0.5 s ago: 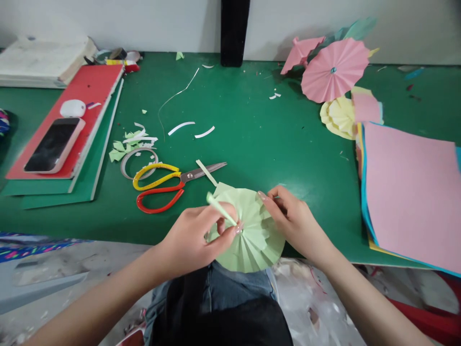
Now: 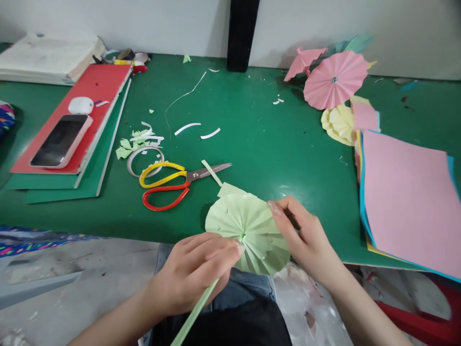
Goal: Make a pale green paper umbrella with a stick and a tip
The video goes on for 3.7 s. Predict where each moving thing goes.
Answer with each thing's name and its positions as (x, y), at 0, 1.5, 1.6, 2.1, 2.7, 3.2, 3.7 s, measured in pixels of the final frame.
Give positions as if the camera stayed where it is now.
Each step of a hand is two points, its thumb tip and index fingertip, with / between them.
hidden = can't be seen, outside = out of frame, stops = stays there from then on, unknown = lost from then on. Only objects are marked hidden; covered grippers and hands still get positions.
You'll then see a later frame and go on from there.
pale green pleated paper canopy: (246, 233) (185, 263) (190, 262) (191, 261) (211, 248) (217, 251) (173, 316)
pale green rolled paper stick: (202, 302) (132, 255) (135, 254) (136, 249) (100, 293) outside outside
left hand: (223, 257)/(239, 257) (176, 255)/(186, 244) (174, 254)/(187, 252) (170, 255)/(173, 263) (156, 274)/(163, 271) (175, 299)/(178, 299) (153, 297)/(154, 293)
right hand: (272, 209)/(277, 224) (206, 280)/(201, 231) (213, 276)/(202, 231) (211, 270)/(200, 238) (228, 271)/(218, 242) (232, 281)/(214, 249) (298, 311)/(222, 239)

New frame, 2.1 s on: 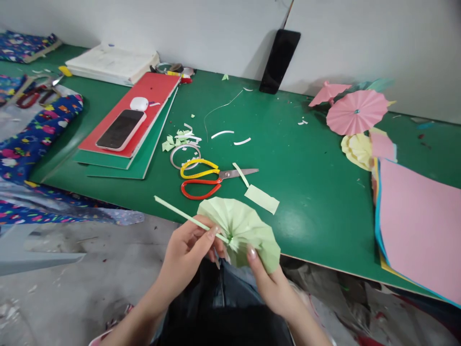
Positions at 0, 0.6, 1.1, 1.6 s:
pale green pleated paper canopy: (239, 234) (247, 231) (254, 234) (254, 252)
pale green rolled paper stick: (192, 219) (175, 242) (208, 295) (164, 273)
left hand: (218, 229)/(219, 236) (211, 239)/(219, 236) (222, 263)/(234, 257) (211, 254)/(220, 246)
right hand: (245, 250)/(237, 222) (258, 255)/(243, 234) (262, 264)/(242, 238) (337, 272)/(263, 222)

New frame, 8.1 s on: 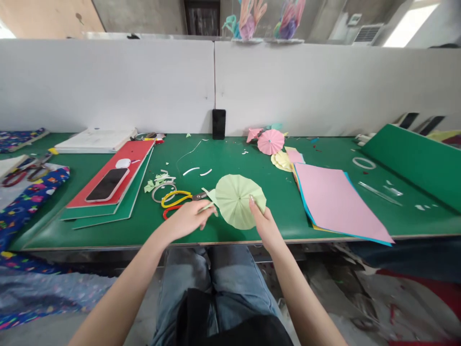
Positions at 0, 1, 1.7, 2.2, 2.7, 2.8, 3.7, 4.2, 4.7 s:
pale green pleated paper canopy: (239, 200) (254, 241) (248, 242) (234, 286) (241, 268) (253, 266) (253, 250) (243, 213) (239, 203)
pale green rolled paper stick: (207, 207) hidden hidden (227, 199) stops
left hand: (214, 205)/(213, 215) (239, 244)/(239, 247) (237, 246)/(237, 250) unknown
right hand: (250, 199)/(242, 197) (262, 260)/(249, 232) (262, 276)/(247, 234) (250, 264)/(261, 288) (255, 256)/(272, 285) (262, 250)/(280, 280) (264, 234)/(275, 255) (252, 200)/(260, 215) (248, 193)/(256, 205)

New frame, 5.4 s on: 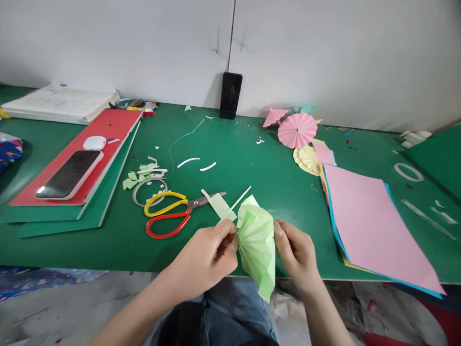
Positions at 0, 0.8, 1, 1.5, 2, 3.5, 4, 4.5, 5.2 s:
pale green pleated paper canopy: (256, 246) (244, 261) (245, 263) (248, 267) (267, 257) hidden (331, 294) (310, 302) (315, 317)
pale green rolled paper stick: (236, 204) (236, 204) (236, 204) (236, 204) (236, 204) (239, 284) (237, 282) (245, 290) (246, 311)
left hand: (232, 245)/(226, 253) (234, 261)/(245, 261) (232, 262)/(245, 260) (237, 260)/(227, 265) (218, 226)/(217, 232) (181, 295)/(186, 301) (178, 298)/(194, 304) (203, 295)/(194, 323) (206, 322)/(191, 338)
right hand: (273, 229)/(284, 252) (265, 258)/(277, 283) (269, 258)/(279, 284) (270, 256)/(283, 284) (279, 242)/(294, 266) unknown

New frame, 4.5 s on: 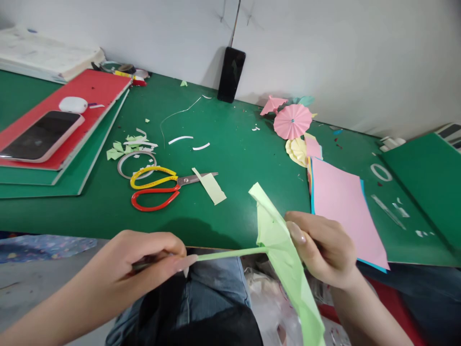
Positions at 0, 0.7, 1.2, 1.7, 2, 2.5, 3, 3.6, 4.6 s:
pale green pleated paper canopy: (285, 259) (288, 269) (291, 268) (283, 268) (282, 268) (280, 266) (277, 263) (275, 261) (260, 252)
pale green rolled paper stick: (228, 254) (226, 271) (223, 273) (224, 271) (225, 271) (225, 273) (227, 270) (223, 264) (211, 264)
left hand: (187, 254)/(176, 279) (188, 278)/(173, 291) (193, 264)/(185, 300) (197, 266)/(184, 296) (196, 265)/(192, 293) (197, 263)/(194, 299) (199, 271)/(191, 298) (199, 266)/(183, 300) (187, 173)/(191, 168)
right hand: (287, 230)/(311, 256) (289, 245)/(300, 268) (290, 247)/(294, 268) (286, 244)/(293, 267) (289, 248)/(295, 269) (288, 247)/(295, 269) (286, 243)/(291, 263) (280, 236)/(290, 256) (270, 242)/(282, 257)

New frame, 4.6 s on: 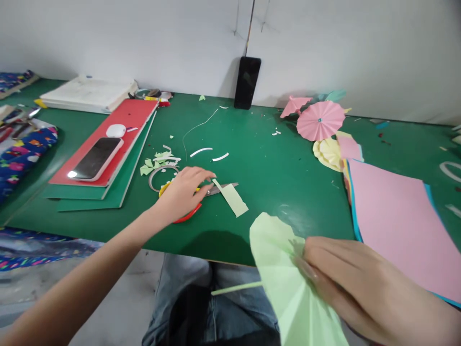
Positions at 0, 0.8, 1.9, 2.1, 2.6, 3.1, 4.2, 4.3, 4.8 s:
pale green pleated paper canopy: (292, 281) (239, 269) (242, 270) (242, 271) (245, 268) (246, 267) (251, 271) (252, 270) (265, 325)
pale green rectangular paper piece: (234, 200) (236, 198) (236, 161) stops
narrow pale green paper strip: (218, 185) (218, 185) (218, 185) (224, 189) (227, 191) (227, 192) (230, 183) (239, 181) (275, 299)
left hand: (208, 186)/(212, 180) (235, 196)/(224, 186) (215, 171)/(209, 186) (219, 175)/(215, 189) (224, 185)/(214, 186) (221, 186)/(222, 181) (220, 173)/(223, 164) (221, 174)/(226, 163) (250, 291)/(273, 286)
right hand: (304, 271)/(320, 291) (256, 277)/(260, 274) (258, 277)/(263, 279) (261, 276)/(264, 279) (264, 273)/(268, 277) (262, 271)/(268, 276) (265, 270)/(274, 277) (266, 267)/(272, 274) (260, 280)/(260, 288)

